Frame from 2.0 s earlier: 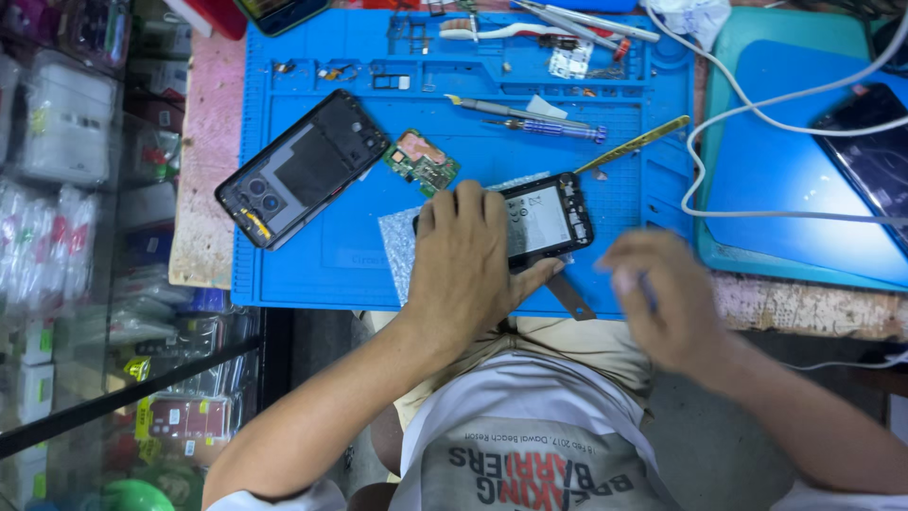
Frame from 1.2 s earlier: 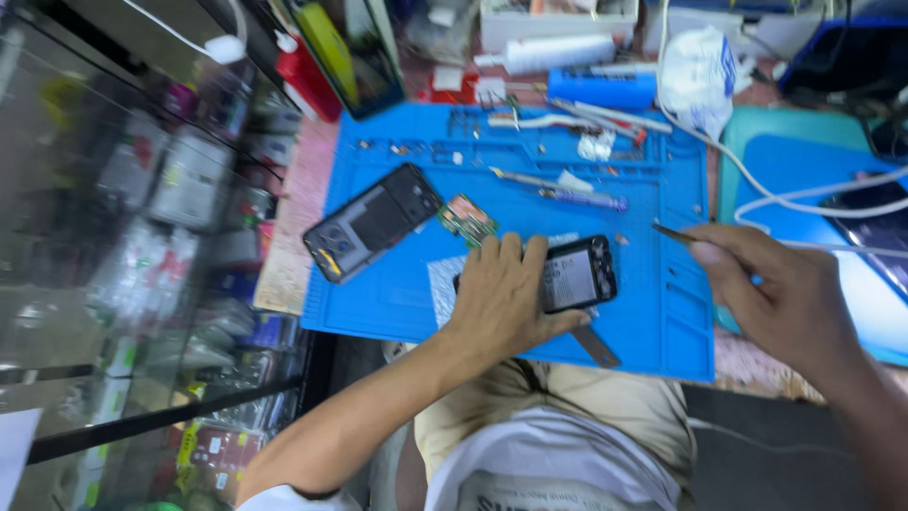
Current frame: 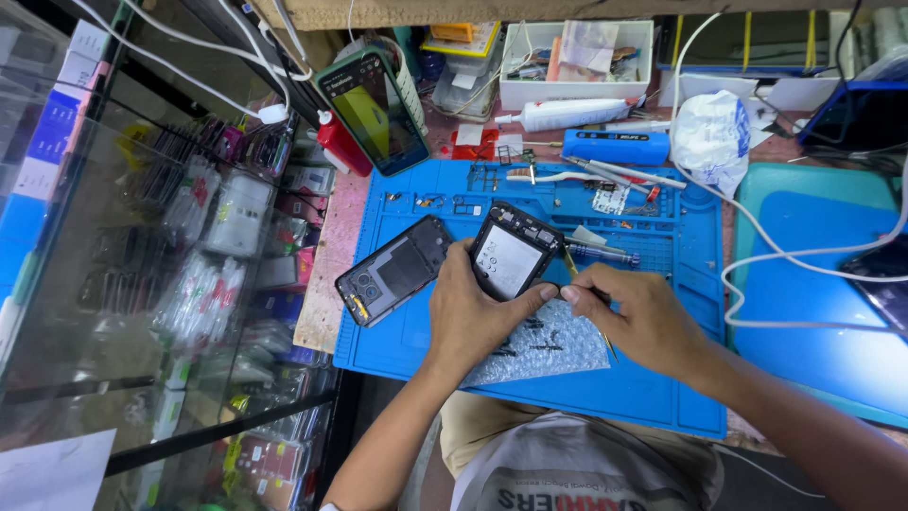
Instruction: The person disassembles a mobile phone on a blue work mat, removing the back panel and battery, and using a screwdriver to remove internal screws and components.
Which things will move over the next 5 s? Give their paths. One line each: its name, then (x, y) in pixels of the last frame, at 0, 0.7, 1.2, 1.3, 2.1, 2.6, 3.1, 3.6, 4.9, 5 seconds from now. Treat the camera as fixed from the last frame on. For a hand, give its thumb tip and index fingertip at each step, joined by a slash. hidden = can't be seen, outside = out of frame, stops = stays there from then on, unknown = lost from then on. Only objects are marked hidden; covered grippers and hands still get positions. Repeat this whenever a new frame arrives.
black phone frame with screen: (511, 253) (484, 269) (496, 271) (501, 269) (516, 340) (508, 328) (507, 330) (501, 323) (495, 329) (493, 330)
grey phone battery: (505, 261) (477, 279) (488, 279) (492, 278) hidden hidden hidden hidden hidden hidden
gold tweezers: (589, 298) (567, 276) (563, 273) (561, 273) hidden hidden hidden hidden hidden hidden
left hand: (551, 296)/(473, 243) (528, 279)/(444, 255) (538, 285)/(451, 256) (545, 285)/(459, 256) (552, 353)/(485, 295) (533, 341)/(491, 307) (531, 333)/(485, 300) (523, 332)/(480, 293) (528, 348)/(476, 315) (521, 351)/(474, 316)
right hand: (568, 296)/(570, 291) (601, 304)/(593, 275) (594, 295)/(589, 271) (589, 294)/(585, 272) (611, 367)/(564, 325) (627, 352)/(570, 324) (593, 356)/(566, 325) (582, 354)/(559, 319) (584, 345)/(547, 324) (585, 341)/(546, 319)

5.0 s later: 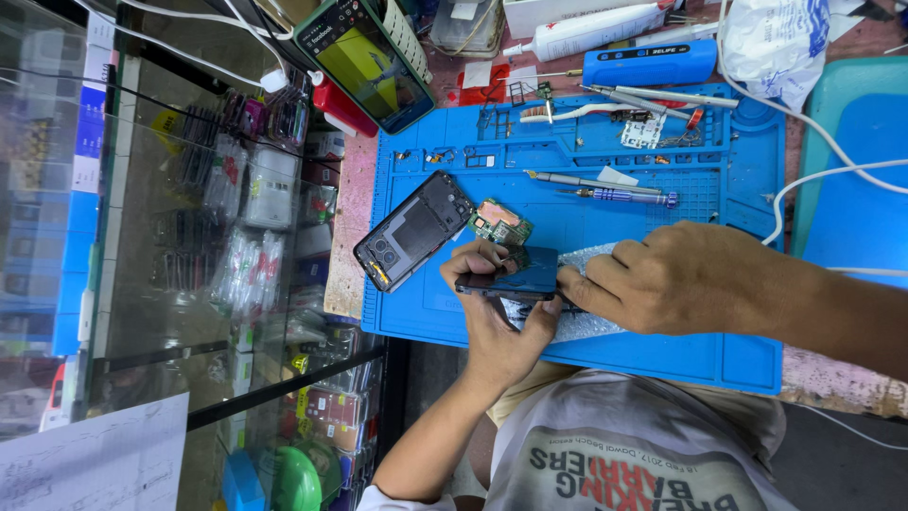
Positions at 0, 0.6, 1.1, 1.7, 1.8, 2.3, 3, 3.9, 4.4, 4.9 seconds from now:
black phone frame with screen: (511, 281) (465, 268) (469, 269) (452, 275) (449, 274) (453, 258) (453, 261) (488, 272) (513, 263) (488, 252)
left hand: (544, 300)/(488, 269) (452, 289)/(412, 251) (454, 299)/(419, 258) (453, 316)/(422, 254) (453, 317)/(418, 254) (454, 279)/(420, 240) (451, 288)/(414, 245) (488, 300)/(447, 253) (546, 294)/(484, 245) (502, 288)/(459, 240)
right hand: (616, 286)/(569, 265) (553, 291)/(537, 262) (556, 284)/(556, 273) (549, 283)/(546, 273) (544, 284)/(551, 276) (546, 265)/(547, 264) (514, 272)/(526, 259) (547, 296)/(535, 276) (596, 290)/(586, 268) (694, 282)/(690, 268)

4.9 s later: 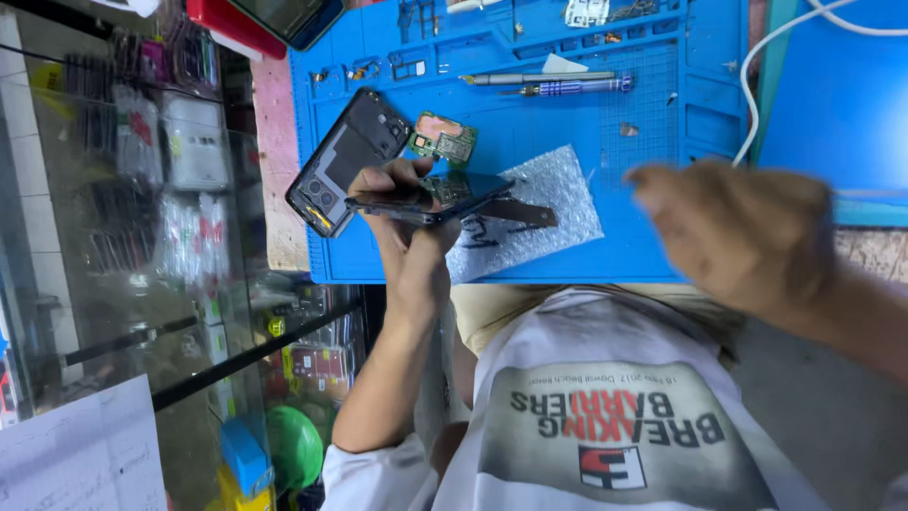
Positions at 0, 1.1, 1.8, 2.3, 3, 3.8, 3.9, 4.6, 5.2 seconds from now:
black phone frame with screen: (430, 197) (482, 183) (489, 204) (498, 203) (520, 188) (571, 165) (585, 153) (587, 322) (775, 204)
grey phone battery: hidden (454, 217) (471, 221) (480, 215) (490, 204) (509, 197) (506, 198) (508, 364) (261, 305)
left hand: (451, 234)/(396, 188) (490, 214)/(401, 131) (500, 233)/(433, 140) (495, 234)/(427, 132) (494, 234)/(419, 128) (518, 220)/(526, 207) (513, 222)/(526, 209) (486, 401)/(492, 390) (281, 314)/(283, 290)
right hand: (647, 203)/(641, 188) (509, 237)/(489, 136) (529, 252)/(502, 175) (522, 240)/(487, 174) (538, 219)/(508, 171) (593, 218)/(567, 189) (619, 205)/(608, 194) (641, 356)/(622, 330) (775, 268)/(710, 243)

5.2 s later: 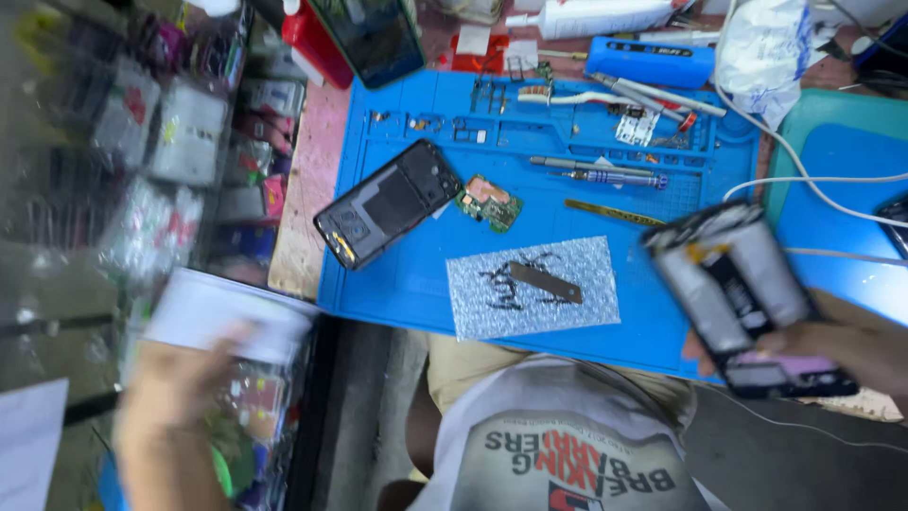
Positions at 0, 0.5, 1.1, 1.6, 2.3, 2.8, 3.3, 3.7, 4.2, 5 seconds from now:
black phone frame with screen: (742, 301) (620, 130) (567, 112) stops
grey phone battery: (234, 318) (481, 272) (535, 279) (544, 280) (556, 265) (563, 281) (531, 256) (544, 261) (546, 269) (542, 287)
left hand: (257, 332)/(260, 305) (474, 271)/(478, 240) (544, 277)/(536, 243) (526, 268)/(530, 259) (550, 270)/(549, 223) (571, 278)/(565, 225) (521, 245)/(516, 205) (528, 252)/(525, 212) (545, 259)/(542, 215) (561, 270)/(553, 241)
right hand: (738, 354)/(681, 324) (627, 142)/(654, 55) (564, 291)/(558, 259) (568, 286)/(552, 243) (576, 254)/(576, 235) (579, 265)/(592, 257) (600, 281)/(606, 277) (637, 225)/(633, 226) (580, 262)/(583, 250) (582, 286)/(586, 272)

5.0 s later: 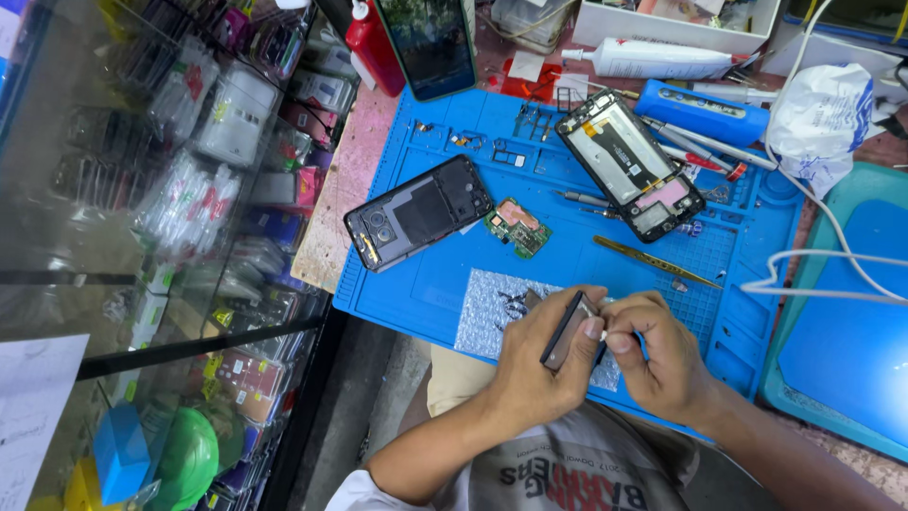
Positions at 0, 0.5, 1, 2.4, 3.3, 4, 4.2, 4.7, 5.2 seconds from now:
grey phone battery: (572, 332) (483, 284) (514, 300) (488, 201) (486, 184) (501, 201) (525, 214) (605, 250) (561, 209)
blue electric rotary tool: (701, 112) (701, 112) (701, 112) (706, 190) (662, 257) (657, 235) (654, 249) (653, 247) (671, 237)
left hand: (599, 321)/(594, 290) (421, 242)/(499, 228) (449, 256)/(534, 244) (443, 209)/(477, 158) (448, 165)/(465, 139) (477, 220)/(489, 194) (489, 233)/(521, 200) (513, 253)/(584, 242) (534, 187)/(572, 148)
right hand: (610, 338)/(617, 325) (660, 270)/(686, 248) (645, 274)/(643, 259) (694, 176)/(708, 142) (683, 215)/(628, 201) (661, 239)/(640, 197) (648, 235)/(629, 198) (644, 236)/(635, 195) (658, 234)/(651, 188)

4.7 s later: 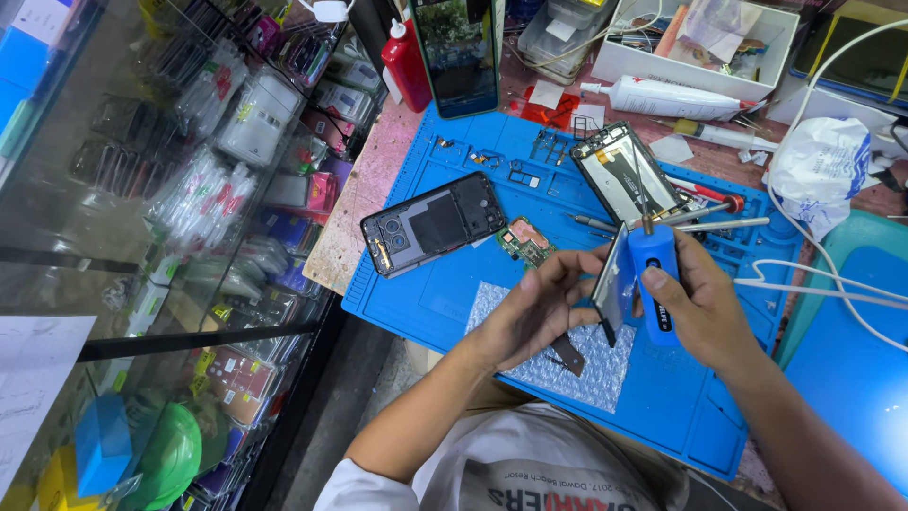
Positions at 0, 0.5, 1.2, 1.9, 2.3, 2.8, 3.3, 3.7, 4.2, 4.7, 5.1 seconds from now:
grey phone battery: (613, 281) (573, 239) (500, 200) (495, 201) (496, 201) (503, 198) (507, 201) (501, 200) (488, 200) (517, 202) (500, 194)
blue electric rotary tool: (655, 284) (674, 276) (632, 280) (630, 278) (627, 281) (609, 294) (613, 285) (615, 285) (612, 274) (660, 265) (610, 289)
left hand: (526, 275)/(592, 273) (551, 216)/(587, 183) (423, 163)/(523, 145) (414, 164)/(517, 146) (416, 164)/(519, 144) (422, 163)/(523, 144) (429, 164)/(526, 145) (421, 167)/(517, 144) (408, 168)/(504, 143) (444, 171)/(521, 161) (423, 158)/(516, 146)
right hand: (648, 272)/(641, 234) (661, 272)/(657, 228) (615, 298)/(625, 233) (613, 300)/(622, 235) (609, 305)/(616, 238) (596, 310)/(598, 248) (600, 302)/(609, 238) (599, 304)/(607, 240) (594, 291)/(606, 230) (632, 267)/(656, 229) (601, 310)/(607, 255)

